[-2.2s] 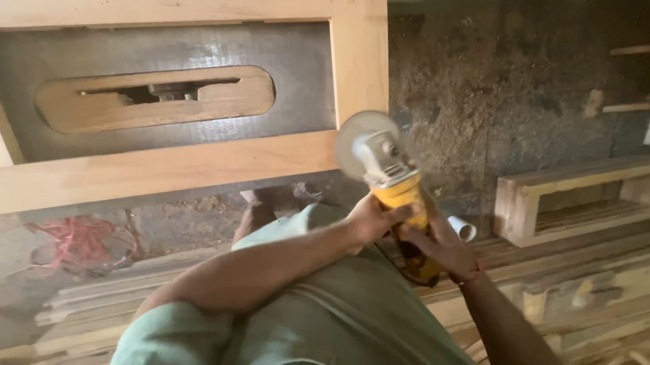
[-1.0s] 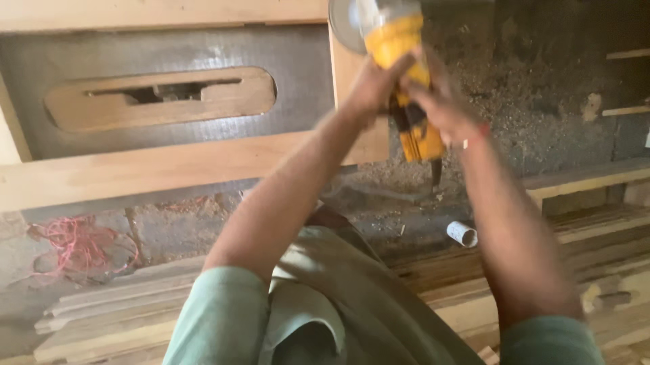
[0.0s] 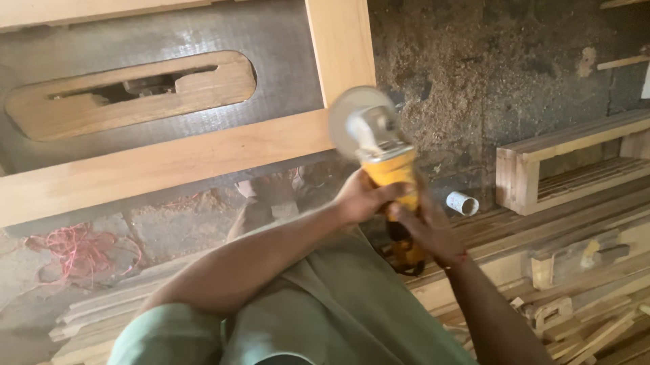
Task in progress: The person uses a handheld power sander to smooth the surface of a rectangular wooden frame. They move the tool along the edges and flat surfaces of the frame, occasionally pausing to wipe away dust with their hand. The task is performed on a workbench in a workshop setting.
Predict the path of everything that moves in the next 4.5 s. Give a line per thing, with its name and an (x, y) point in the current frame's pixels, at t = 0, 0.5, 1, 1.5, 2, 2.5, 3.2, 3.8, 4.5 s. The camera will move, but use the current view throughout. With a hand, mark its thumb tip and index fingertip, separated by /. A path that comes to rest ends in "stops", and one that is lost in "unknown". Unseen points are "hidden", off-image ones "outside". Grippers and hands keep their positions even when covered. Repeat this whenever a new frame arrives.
yellow handheld power sander: (389, 170) (375, 169) (367, 21) (372, 160) (322, 181) (411, 170) (372, 56) (183, 184) (25, 222)
left hand: (407, 190)/(402, 180) (391, 181)/(384, 169) (385, 24)/(381, 33) (388, 171)/(383, 159) (342, 195)/(341, 181) (423, 189)/(411, 175) (389, 59)/(389, 69) (192, 187)/(210, 172) (135, 262)/(167, 231)
right hand: (392, 204)/(401, 162) (383, 200)/(387, 155) (375, 59)/(387, 14) (373, 187)/(387, 148) (335, 217)/(340, 163) (409, 204)/(418, 168) (379, 91)/(390, 51) (205, 215)/(192, 157) (81, 274)/(33, 188)

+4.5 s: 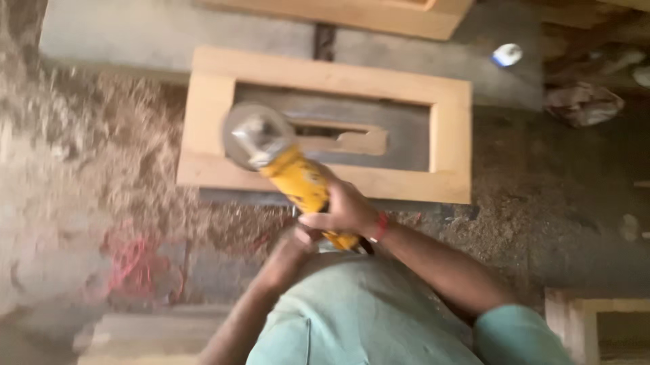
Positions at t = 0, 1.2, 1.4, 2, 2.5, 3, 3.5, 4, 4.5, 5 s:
yellow handheld power sander: (292, 177) (562, 252) (551, 250) (572, 276) (607, 219) (508, 168) (506, 103) (500, 101) (504, 182) (486, 188)
small rectangular wooden frame: (327, 126) (376, 98) (367, 73) (338, 71) (330, 93) (335, 98) stops
left hand: (308, 235)/(321, 227) (381, 59)/(372, 20) (387, 22)/outside (408, 44)/(411, 14) (397, 168)/(395, 127) (527, 178)/(514, 183) (513, 101)/(509, 113) (511, 102)/(509, 113) (522, 183)/(509, 187) (506, 199)/(492, 199)
right hand: (305, 220)/(303, 160) (529, 246)/(543, 250) (520, 245)/(537, 251) (537, 268)/(552, 274) (571, 231)/(588, 221) (506, 205)/(526, 163) (510, 117)/(518, 93) (508, 117)/(515, 93) (511, 206)/(512, 183) (499, 215)/(495, 193)

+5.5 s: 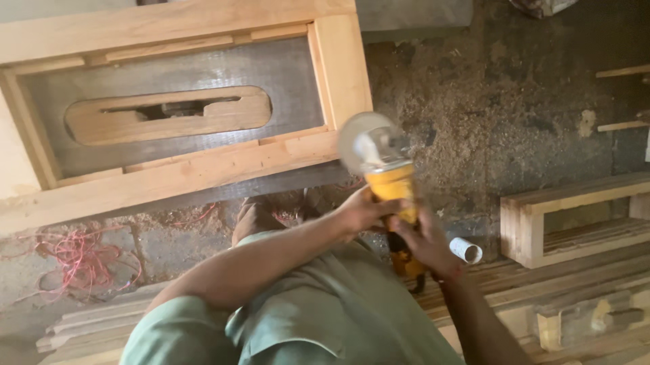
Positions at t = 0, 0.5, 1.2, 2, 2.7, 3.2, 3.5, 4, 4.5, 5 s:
yellow handheld power sander: (391, 188) (374, 195) (355, 188) (410, 184) (221, 200) (274, 205) (396, 197) (336, 197) (231, 217) (205, 228)
left hand: (405, 205)/(397, 196) (390, 209)/(389, 200) (371, 201)/(370, 192) (420, 201)/(411, 189) (232, 214)/(240, 204) (286, 225)/(294, 209) (407, 211)/(405, 196) (353, 217)/(348, 198) (251, 235)/(256, 220) (232, 243)/(242, 227)
right hand: (394, 220)/(398, 196) (385, 226)/(391, 200) (363, 220)/(363, 187) (411, 214)/(419, 180) (232, 236)/(238, 180) (280, 240)/(287, 196) (394, 223)/(408, 188) (344, 231)/(352, 183) (238, 260)/(238, 199) (225, 266)/(221, 207)

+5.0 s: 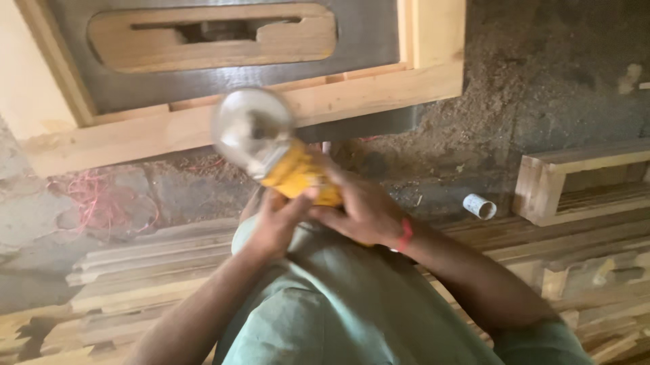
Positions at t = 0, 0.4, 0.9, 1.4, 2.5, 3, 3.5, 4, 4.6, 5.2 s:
yellow handheld power sander: (290, 172) (524, 167) (356, 153) (135, 139) (137, 146) (138, 147) (199, 147) (164, 171) (185, 156) (97, 69)
left hand: (315, 191)/(318, 176) (534, 187)/(517, 166) (372, 169)/(371, 148) (130, 140)/(150, 120) (140, 151)/(157, 132) (144, 150)/(166, 133) (205, 157)/(210, 135) (171, 171)/(182, 152) (179, 159)/(195, 140) (82, 63)/(103, 47)
right hand: (315, 214)/(322, 151) (518, 196)/(532, 156) (374, 187)/(367, 158) (164, 161)/(144, 100) (170, 166)/(138, 109) (165, 171)/(129, 114) (225, 173)/(207, 118) (187, 189)/(149, 133) (200, 177)/(187, 129) (131, 86)/(129, 53)

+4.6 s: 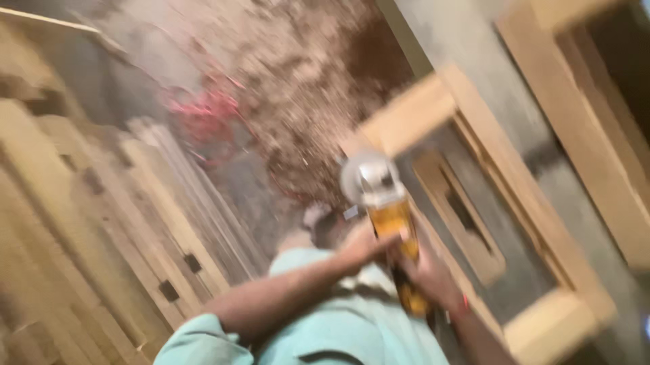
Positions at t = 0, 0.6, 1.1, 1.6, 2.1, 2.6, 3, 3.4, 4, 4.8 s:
yellow handheld power sander: (391, 223) (419, 148) (437, 161) (346, 203) (389, 215) (418, 243) (408, 172) (478, 140) (435, 152) (428, 149)
left hand: (402, 231)/(400, 220) (435, 153)/(438, 150) (452, 168)/(453, 168) (362, 214)/(359, 201) (405, 226)/(401, 208) (430, 261)/(433, 249) (424, 179)/(426, 175) (497, 146)/(496, 148) (450, 151)/(451, 152) (402, 233)/(399, 195)
right hand: (391, 247)/(404, 212) (422, 173)/(429, 153) (435, 186)/(436, 170) (361, 239)/(371, 195) (395, 244)/(412, 203) (421, 275)/(439, 232) (407, 204)/(419, 182) (476, 161)/(488, 140) (436, 172)/(442, 155) (419, 168)/(430, 150)

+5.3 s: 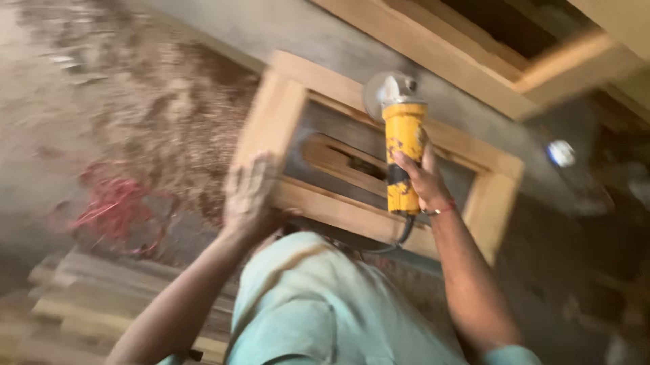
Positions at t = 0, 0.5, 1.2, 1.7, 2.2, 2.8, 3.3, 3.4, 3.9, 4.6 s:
yellow handheld power sander: (403, 140) (513, 203) (372, 124) (316, 179) (300, 219) (297, 222) (338, 127) (352, 112) (489, 197) (523, 267)
left hand: (297, 215)/(267, 156) (291, 213)/(264, 143) (353, 236)/(328, 196) (327, 195)/(328, 189) (315, 221)/(306, 206) (317, 225)/(307, 210) (349, 125)/(351, 130) (365, 115)/(369, 124) (507, 202)/(500, 201) (540, 280)/(525, 271)
right hand: (397, 155)/(405, 130) (506, 213)/(514, 199) (369, 145)/(378, 116) (325, 214)/(327, 181) (319, 252)/(315, 206) (322, 254)/(318, 201) (344, 151)/(351, 121) (355, 142)/(366, 110) (487, 217)/(495, 192) (528, 291)/(525, 271)

